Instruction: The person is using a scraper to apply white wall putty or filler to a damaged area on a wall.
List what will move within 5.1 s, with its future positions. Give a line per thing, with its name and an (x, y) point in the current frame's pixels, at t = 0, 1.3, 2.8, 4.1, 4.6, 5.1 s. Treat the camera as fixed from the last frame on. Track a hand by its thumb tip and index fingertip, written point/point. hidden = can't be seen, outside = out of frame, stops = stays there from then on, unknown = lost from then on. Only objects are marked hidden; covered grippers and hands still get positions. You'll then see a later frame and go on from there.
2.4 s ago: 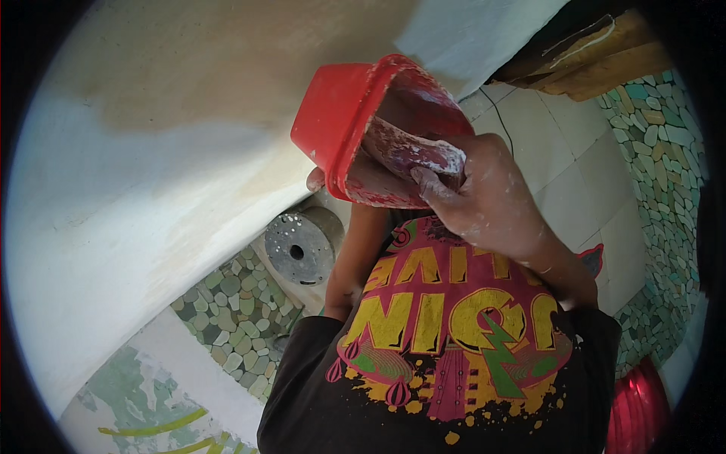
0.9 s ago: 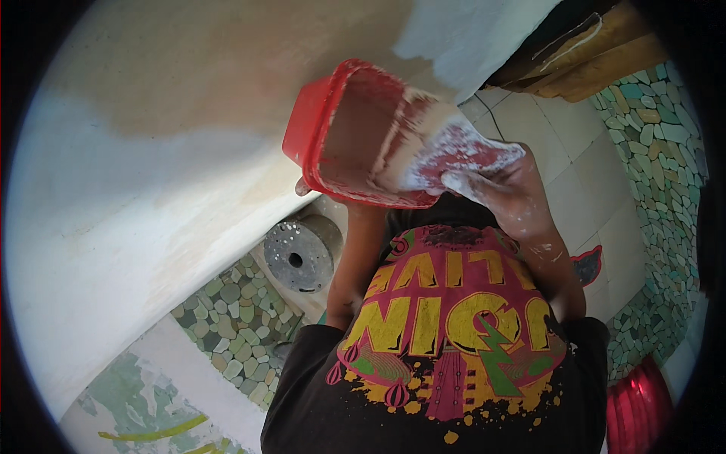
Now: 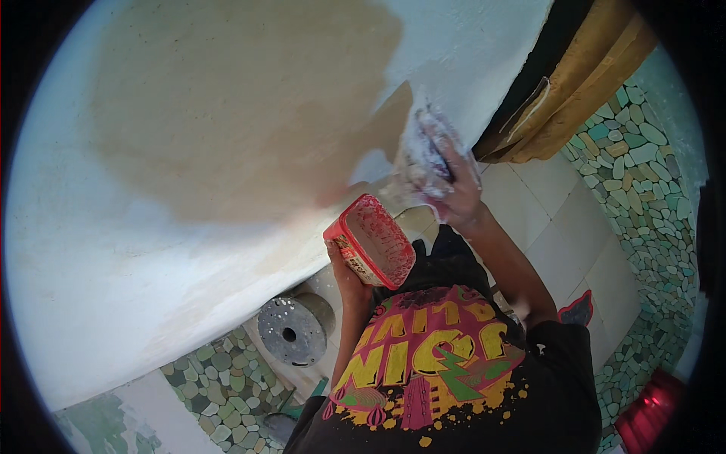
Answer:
putty-covered red scraper: (424, 157) (392, 154) (374, 163) (384, 150) (379, 154) (396, 124)
left hand: (325, 243)/(347, 223) (332, 236)/(356, 220) (338, 229)/(362, 215) stops
right hand: (411, 188)/(415, 152) (398, 191)/(390, 169) (397, 182)/(380, 145) (382, 180)/(369, 153) (386, 186)/(381, 155) (398, 134)/(400, 120)

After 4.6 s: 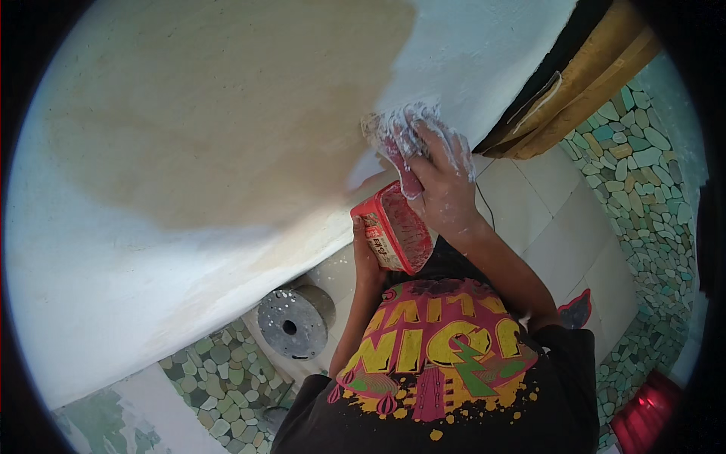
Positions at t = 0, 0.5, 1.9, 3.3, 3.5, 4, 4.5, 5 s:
putty-covered red scraper: (402, 142) (419, 113) (455, 96) (451, 113) (452, 101) (449, 119) (451, 110) (410, 114)
right hand: (407, 175)/(404, 142) (421, 122)/(423, 109) (458, 137)/(445, 116) (452, 136)/(448, 119) (456, 126)/(447, 103) (465, 145)/(449, 121) (446, 145)/(437, 113) (414, 152)/(401, 137)

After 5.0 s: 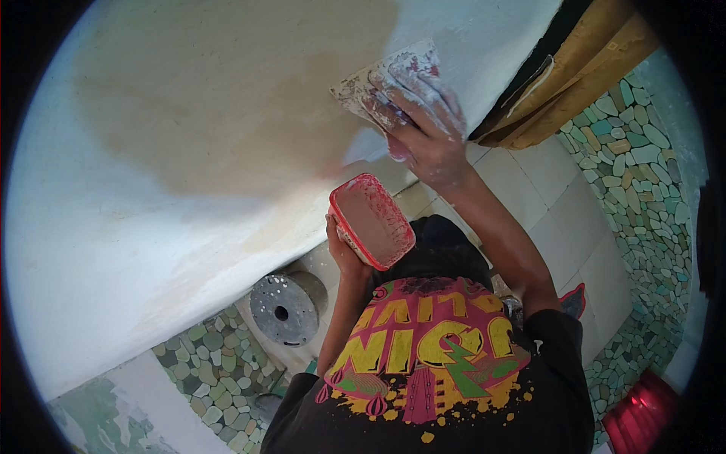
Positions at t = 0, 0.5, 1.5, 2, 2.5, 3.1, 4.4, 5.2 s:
red plastic putty tub: (372, 221) (373, 221) (370, 215) (340, 232) (318, 256) (311, 257) (319, 270) (271, 291)
putty-covered red scraper: (391, 93) (393, 105) (432, 80) (397, 106) (465, 74) (408, 125) (312, 200) (378, 153)
left hand: (328, 218)/(350, 199) (324, 214)/(353, 186) (333, 221)/(349, 193) (301, 227)/(326, 207) (281, 241)/(304, 228) (275, 243)/(299, 228) (280, 269)/(297, 247) (242, 291)/(257, 274)
right hand: (396, 131)/(381, 116) (402, 140)/(386, 121) (426, 108)/(424, 76) (402, 117)/(403, 100) (462, 92)/(466, 88) (404, 135)/(407, 123) (329, 218)/(317, 193) (364, 175)/(363, 158)

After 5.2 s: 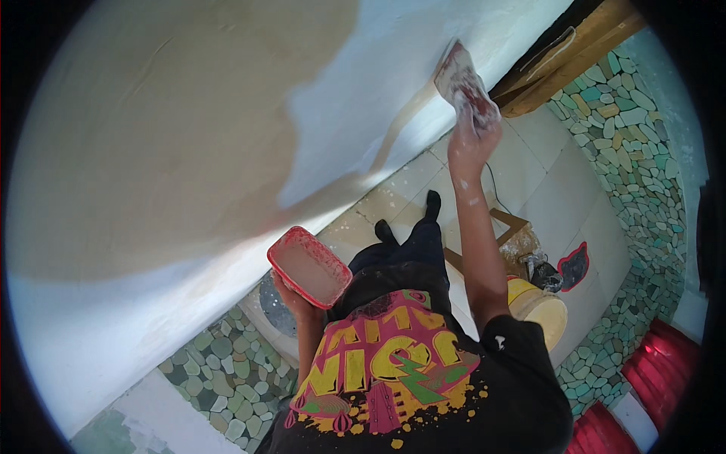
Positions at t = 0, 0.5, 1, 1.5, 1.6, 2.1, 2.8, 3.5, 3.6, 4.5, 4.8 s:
red plastic putty tub: (309, 268) (303, 276) (311, 268) (319, 262) (320, 264) (331, 253) (363, 221) (407, 193) (411, 191) (412, 196) (412, 189)
putty-covered red scraper: (465, 87) (437, 111) (408, 140) (381, 152) (469, 90) (487, 79) (442, 88) (445, 51) (438, 77) (432, 98) (448, 80)
left hand: (274, 272)/(290, 250) (271, 286)/(282, 261) (277, 277)/(289, 255) (284, 269)/(298, 250) (285, 267)/(298, 248) (298, 250)/(315, 229) (327, 216)/(346, 199) (366, 179)/(385, 164) (369, 175)/(386, 159) (373, 182)/(388, 169) (375, 180)/(392, 168)
right hand: (450, 109)/(448, 92) (417, 135)/(418, 114) (397, 160)/(406, 134) (381, 168)/(382, 144) (434, 122)/(434, 103) (471, 99)/(474, 77) (434, 120)/(435, 97) (451, 98)/(442, 70) (441, 111)/(432, 83) (442, 122)/(409, 94) (454, 87)/(441, 50)

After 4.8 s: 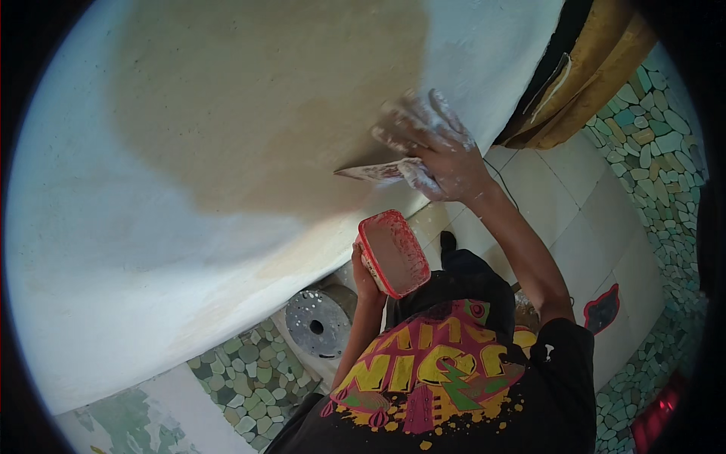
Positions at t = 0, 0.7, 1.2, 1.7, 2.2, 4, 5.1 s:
red plastic putty tub: (391, 253) (378, 260) (360, 264) (343, 270) (347, 267) (355, 262) (402, 244)
putty-covered red scraper: (383, 171) (370, 198) (365, 207) (373, 192) (456, 139) (364, 204) (408, 203)
left hand: (355, 245)/(375, 232) (341, 254)/(363, 238) (329, 265)/(344, 247) (316, 270)/(329, 252) (315, 259)/(336, 245) (326, 240)/(349, 234) (364, 245)/(382, 225)
right hand: (396, 174)/(370, 141) (383, 202)/(356, 190) (381, 206)/(361, 193) (389, 209)/(370, 180) (451, 156)/(455, 136) (393, 223)/(372, 195) (406, 194)/(359, 157)

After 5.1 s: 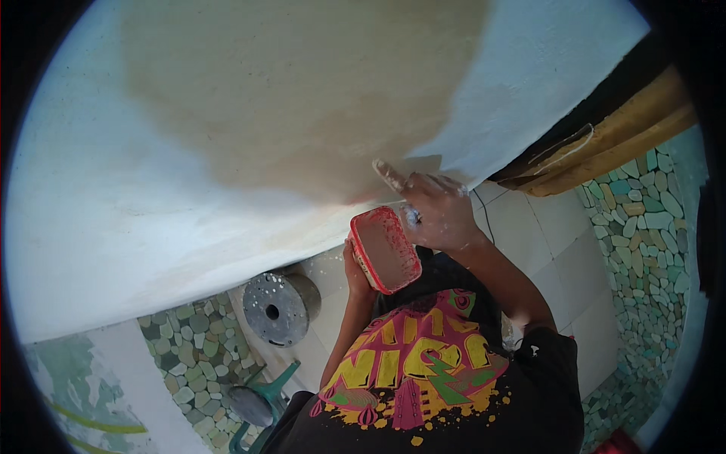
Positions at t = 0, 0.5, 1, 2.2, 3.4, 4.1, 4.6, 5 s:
red plastic putty tub: (385, 250) (373, 268) (377, 271) (371, 269) (379, 255) (391, 253) (420, 235) (399, 227)
putty-covered red scraper: (413, 212) (374, 209) (364, 225) (434, 199) (430, 257) (414, 258) (445, 225) (468, 237)
left hand: (348, 241)/(369, 226) (339, 266)/(356, 248) (341, 271)/(357, 251) (339, 267)/(356, 249) (331, 231)/(367, 218) (355, 236)/(389, 220) (387, 203)/(417, 197) (362, 201)/(394, 192)
right hand: (410, 203)/(382, 156) (387, 202)/(353, 165) (374, 216)/(336, 187) (437, 157)/(447, 113) (468, 261)/(467, 254) (415, 264)/(418, 248) (448, 228)/(450, 212) (478, 235)/(477, 211)

